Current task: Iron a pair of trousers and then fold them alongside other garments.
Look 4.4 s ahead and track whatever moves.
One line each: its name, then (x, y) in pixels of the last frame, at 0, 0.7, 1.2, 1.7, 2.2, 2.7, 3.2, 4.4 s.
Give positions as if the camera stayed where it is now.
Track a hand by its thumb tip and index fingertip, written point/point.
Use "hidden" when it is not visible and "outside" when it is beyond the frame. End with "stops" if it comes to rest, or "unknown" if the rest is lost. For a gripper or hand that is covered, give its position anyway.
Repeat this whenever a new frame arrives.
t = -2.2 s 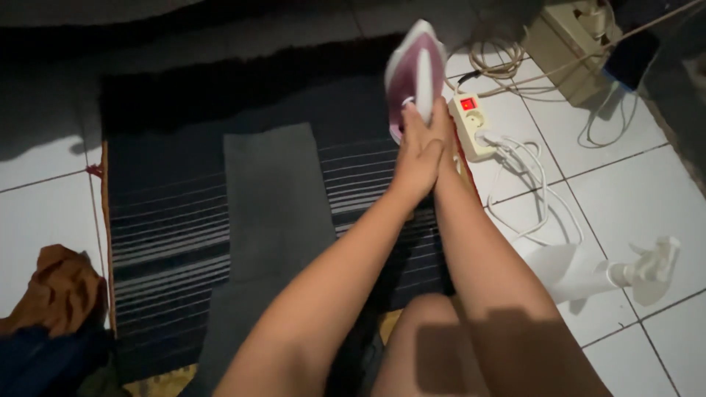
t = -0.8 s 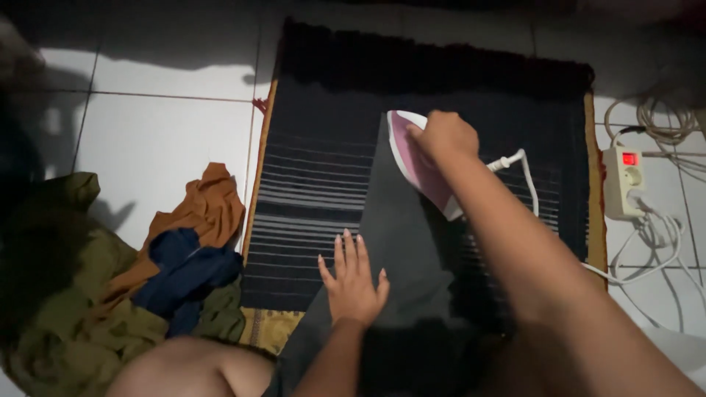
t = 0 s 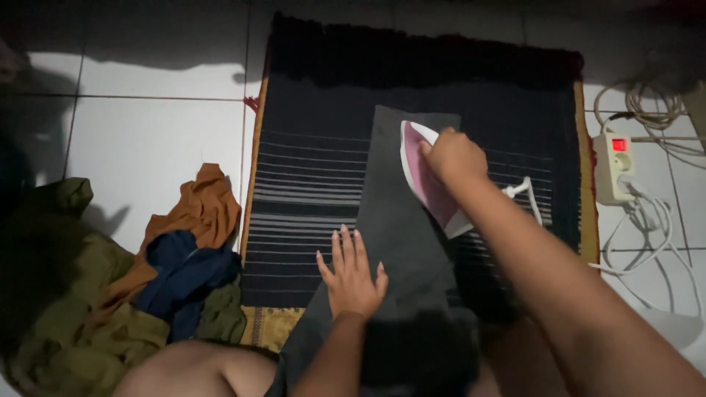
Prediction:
pink and white clothes iron: (438, 179) (430, 170) (410, 140) (440, 221) (434, 123) (508, 159) (420, 176) (425, 153)
left hand: (378, 264)/(352, 232) (378, 268)/(354, 232) (379, 267)/(355, 232) (380, 267)/(351, 233) (380, 267)/(354, 233) (379, 267)/(350, 233) (381, 262)/(357, 227) (362, 263)/(331, 235)
right hand: (420, 144)/(445, 141) (408, 143)/(433, 142) (390, 110)/(413, 104) (419, 217)/(444, 207) (419, 97)/(446, 87) (490, 118)/(520, 124) (393, 159)/(421, 151) (395, 146)/(423, 132)

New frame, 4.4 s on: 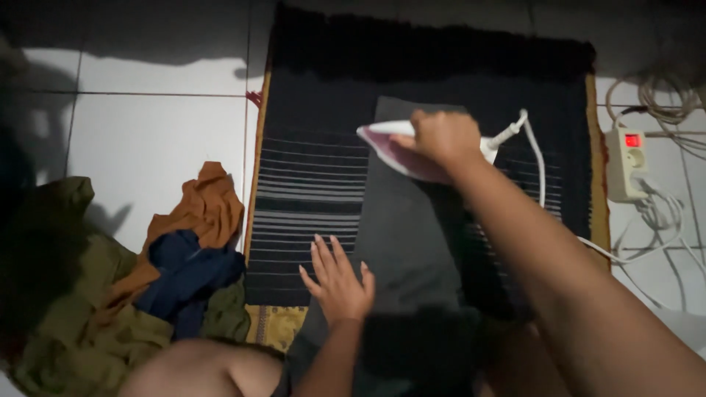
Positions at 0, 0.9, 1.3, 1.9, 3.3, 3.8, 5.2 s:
pink and white clothes iron: (421, 150) (441, 222) (442, 130) (502, 169) (647, 161) stops
dark grey trousers: (408, 276) (408, 276) (408, 276) (408, 276) (408, 276) (416, 278) (445, 312)
left hand: (361, 264)/(329, 237) (361, 268)/(330, 240) (364, 264)/(334, 237) (364, 264)/(333, 237) (412, 273)/(400, 258) (395, 207)/(392, 213) (421, 299)/(410, 258)
right hand: (391, 144)/(419, 129) (411, 220)/(434, 202) (411, 112)/(436, 105) (484, 129)/(508, 131) (596, 177)/(607, 175) (429, 333)/(418, 324) (467, 315)/(483, 278)

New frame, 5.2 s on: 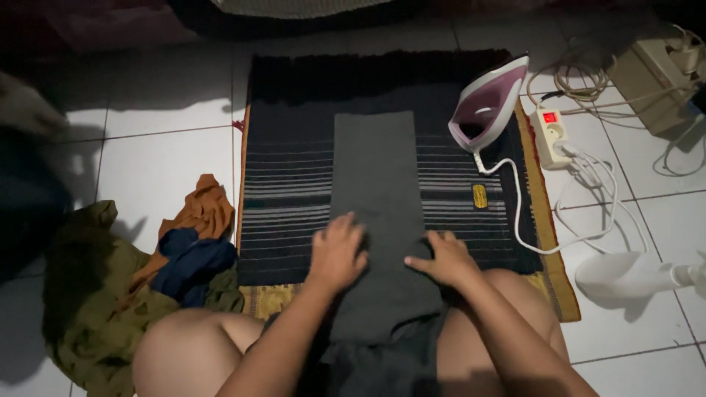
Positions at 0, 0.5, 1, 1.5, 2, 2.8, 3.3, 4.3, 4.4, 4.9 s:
pink and white clothes iron: (488, 106) (488, 106) (485, 98) (393, 168) (350, 167) (333, 193) (356, 206) (324, 126) (326, 129) (374, 176)
left hand: (363, 256)/(352, 224) (395, 245)/(376, 212) (496, 130)/(479, 119) (421, 177)/(393, 163) (339, 225)/(311, 207) (321, 258)/(297, 241) (327, 251)/(303, 229) (342, 251)/(323, 221) (344, 255)/(326, 224) (347, 253)/(328, 224)
right hand: (405, 267)/(423, 240) (406, 227)/(408, 210) (479, 128)/(498, 121) (389, 168)/(397, 159) (343, 165)/(361, 157) (337, 202)/(356, 192) (350, 192)/(367, 180) (324, 122)/(340, 113) (323, 121)/(339, 111) (377, 175)/(399, 168)

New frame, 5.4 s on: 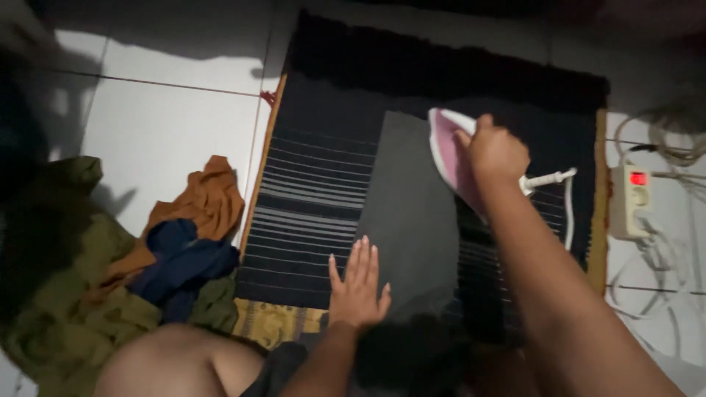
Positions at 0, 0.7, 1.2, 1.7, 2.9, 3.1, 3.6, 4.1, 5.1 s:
pink and white clothes iron: (469, 161) (466, 233) (476, 167) (468, 225) (437, 231) (449, 256) (429, 210) (434, 295) (449, 273)
left hand: (385, 285)/(371, 246) (391, 287)/(375, 246) (391, 283)/(374, 242) (389, 285)/(373, 244) (392, 289)/(364, 246) (388, 284)/(352, 247) (384, 285)/(345, 247) (305, 261)/(279, 250) (359, 292)/(351, 298)
right hand: (457, 133)/(487, 131) (462, 197)/(487, 200) (476, 130)/(502, 135) (459, 198)/(480, 196) (415, 212)/(439, 197) (421, 253)/(442, 234) (403, 184)/(425, 175) (406, 314)/(421, 290) (426, 274)/(444, 252)

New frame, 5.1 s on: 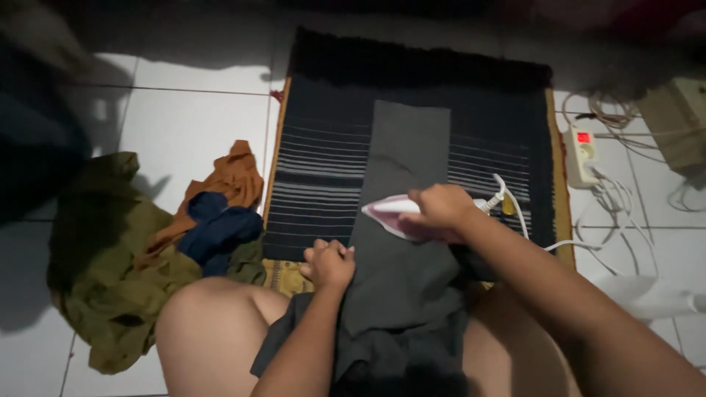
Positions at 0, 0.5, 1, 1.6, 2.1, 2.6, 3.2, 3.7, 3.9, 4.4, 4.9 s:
pink and white clothes iron: (421, 217) (396, 187) (395, 130) (399, 123) (431, 153) (427, 114) (482, 103) (529, 98) (529, 95) (530, 125) (530, 125)
dark grey trousers: (404, 270) (404, 270) (404, 270) (404, 270) (404, 270) (404, 270) (404, 270) (404, 270) (404, 270) (396, 245) (413, 198)
left hand: (351, 250)/(344, 256) (346, 249)/(340, 252) (342, 249)/(338, 252) (343, 251)/(327, 243) (392, 206)/(372, 178) (389, 213)/(374, 183) (383, 214)/(369, 184) (385, 214)/(370, 183) (384, 215)/(369, 184) (392, 223)/(375, 185) (477, 222)/(469, 202)
right hand: (403, 218)/(416, 203) (379, 188)/(403, 177) (382, 124)/(405, 111) (385, 113)/(405, 107) (414, 151)/(435, 144) (408, 110)/(428, 106) (473, 108)/(479, 109) (502, 126)/(517, 125) (505, 122)/(518, 120) (404, 169)/(413, 169) (493, 74)/(484, 73)

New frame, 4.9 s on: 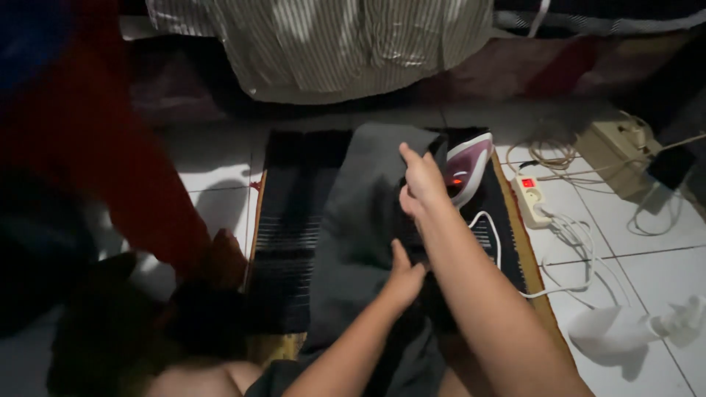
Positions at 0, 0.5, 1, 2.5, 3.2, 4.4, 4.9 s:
dark grey trousers: (359, 254) (360, 264) (378, 246) (373, 190) (371, 233) (392, 235) (391, 251)
left hand: (429, 269)/(423, 251) (433, 272)/(419, 283) (355, 239)/(351, 237) (288, 183)/(308, 171) (288, 244)/(291, 254) (262, 242)/(254, 243) (259, 243)/(254, 250)
right hand: (402, 145)/(400, 145) (505, 88)/(476, 80) (653, 129)/(621, 102) (525, 175)/(509, 155) (465, 281)/(464, 272) (588, 291)/(623, 298) (358, 311)/(364, 268)

